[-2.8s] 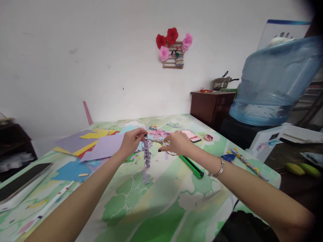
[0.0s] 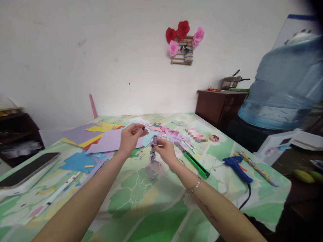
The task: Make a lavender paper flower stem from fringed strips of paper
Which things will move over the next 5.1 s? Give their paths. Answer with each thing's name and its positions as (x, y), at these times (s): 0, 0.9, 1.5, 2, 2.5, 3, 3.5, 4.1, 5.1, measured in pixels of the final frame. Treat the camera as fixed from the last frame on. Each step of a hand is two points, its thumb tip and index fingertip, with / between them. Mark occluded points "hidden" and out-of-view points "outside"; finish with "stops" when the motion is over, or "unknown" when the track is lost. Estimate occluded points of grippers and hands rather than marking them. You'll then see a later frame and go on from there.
lavender paper flower stem: (153, 149) (144, 152) (140, 151) (140, 151) (144, 159) (147, 167) (148, 169) stops
gold-handled scissors: hidden hidden (165, 162) (172, 161) stops
blue hot glue gun: (236, 166) (236, 166) (236, 166) (235, 163) (207, 154) (189, 171) (186, 173) stops
left hand: (145, 128)/(144, 127) (146, 150)/(148, 148) (143, 151)/(140, 149) (143, 151)/(141, 149) (145, 160)/(147, 159) (145, 169)/(147, 169) (145, 172)/(147, 171) stops
right hand: (155, 147)/(153, 145) (146, 144)/(148, 143) (177, 159)/(176, 154) (231, 167)/(240, 168) (210, 160)/(197, 163) (190, 178)/(188, 189) (185, 183)/(189, 195) (186, 184)/(193, 200) (186, 185)/(193, 202)

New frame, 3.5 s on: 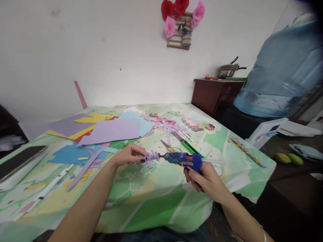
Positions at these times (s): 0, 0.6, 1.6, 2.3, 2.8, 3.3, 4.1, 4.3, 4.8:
right hand: (186, 169)/(190, 180) (186, 170)/(194, 184) (187, 171)/(194, 186) (187, 170)/(194, 182) (187, 170)/(196, 185) (187, 171)/(197, 187) (185, 175)/(192, 184) stops

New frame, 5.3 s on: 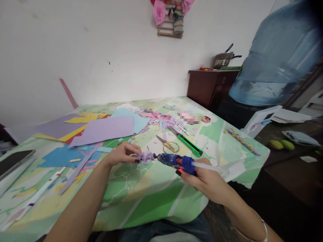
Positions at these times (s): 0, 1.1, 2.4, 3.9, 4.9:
lavender paper flower stem: (142, 157) (138, 153) (130, 146) (139, 155) (139, 155)
blue hot glue gun: (179, 162) (198, 146) (213, 144) stops
left hand: (139, 161)/(141, 160) (136, 156)/(138, 155) (128, 150)/(132, 146) (135, 160)/(138, 157) (137, 160)/(138, 157)
right hand: (181, 172)/(191, 180) (199, 156)/(203, 156) (163, 147)/(164, 150) (157, 148)/(152, 150) (157, 150)/(155, 152)

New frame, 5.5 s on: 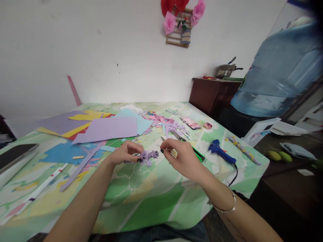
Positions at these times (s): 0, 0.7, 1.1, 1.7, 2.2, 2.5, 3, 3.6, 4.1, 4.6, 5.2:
lavender paper flower stem: (145, 156) (144, 155) (144, 155) (144, 156) (143, 156) (144, 157) (143, 159) (142, 158) (141, 159) (136, 146) (135, 138)
left hand: (142, 160)/(143, 159) (141, 160)/(142, 158) (141, 159)/(143, 158) (142, 161)/(144, 159) (141, 161)/(143, 159) (141, 161)/(143, 160) (140, 163)/(142, 162) (140, 162)/(141, 162) (138, 163)/(140, 163) (134, 148)/(138, 147) (135, 138)/(135, 135)
right hand: (167, 151)/(162, 151) (179, 140)/(172, 140) (163, 155)/(158, 154) (162, 156)/(158, 157) (167, 153)/(160, 153) (162, 155)/(157, 157) (165, 155)/(158, 161) (163, 160)/(155, 160) (163, 161)/(155, 162) (166, 142)/(168, 144) (156, 136)/(159, 137)

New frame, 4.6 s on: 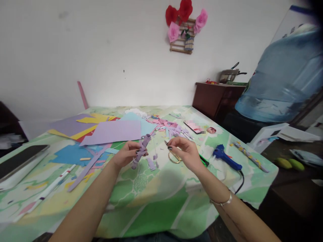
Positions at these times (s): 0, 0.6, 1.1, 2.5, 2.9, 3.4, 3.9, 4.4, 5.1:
lavender paper flower stem: (141, 150) (140, 141) (140, 143) (141, 143) (140, 142) (142, 143) (144, 143) (148, 142) (150, 151)
left hand: (139, 152)/(143, 151) (140, 141)/(139, 139) (141, 142)/(141, 139) (141, 143)/(143, 139) (140, 142)/(142, 139) (144, 143)/(147, 139) (145, 143)/(146, 140) (148, 148)/(148, 144) (147, 153)/(148, 151)
right hand: (170, 147)/(172, 148) (160, 140)/(163, 141) (162, 146)/(162, 145) (159, 149)/(164, 146) (156, 149)/(157, 147) (154, 144)/(151, 137) (155, 142)/(154, 142) (164, 136)/(163, 137) (160, 148)/(158, 145)

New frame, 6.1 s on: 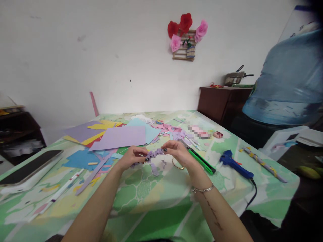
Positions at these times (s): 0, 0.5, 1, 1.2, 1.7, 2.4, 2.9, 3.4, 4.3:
lavender paper flower stem: (150, 155) (151, 156) (149, 154) (145, 148) (140, 143) (145, 145) (147, 147) (147, 147) (144, 146)
left hand: (148, 160)/(150, 156) (149, 160)/(150, 157) (147, 160)/(149, 156) (145, 150)/(146, 146) (141, 143)/(138, 141) (147, 149)/(147, 143) (149, 151)/(147, 145) (149, 150)/(147, 145) (144, 150)/(146, 144)
right hand: (164, 151)/(162, 148) (164, 150)/(164, 149) (167, 146)/(165, 148) (174, 141)/(174, 142) (170, 140)/(168, 145) (160, 149)/(160, 151) (155, 160)/(147, 149) (155, 160)/(148, 149) unknown

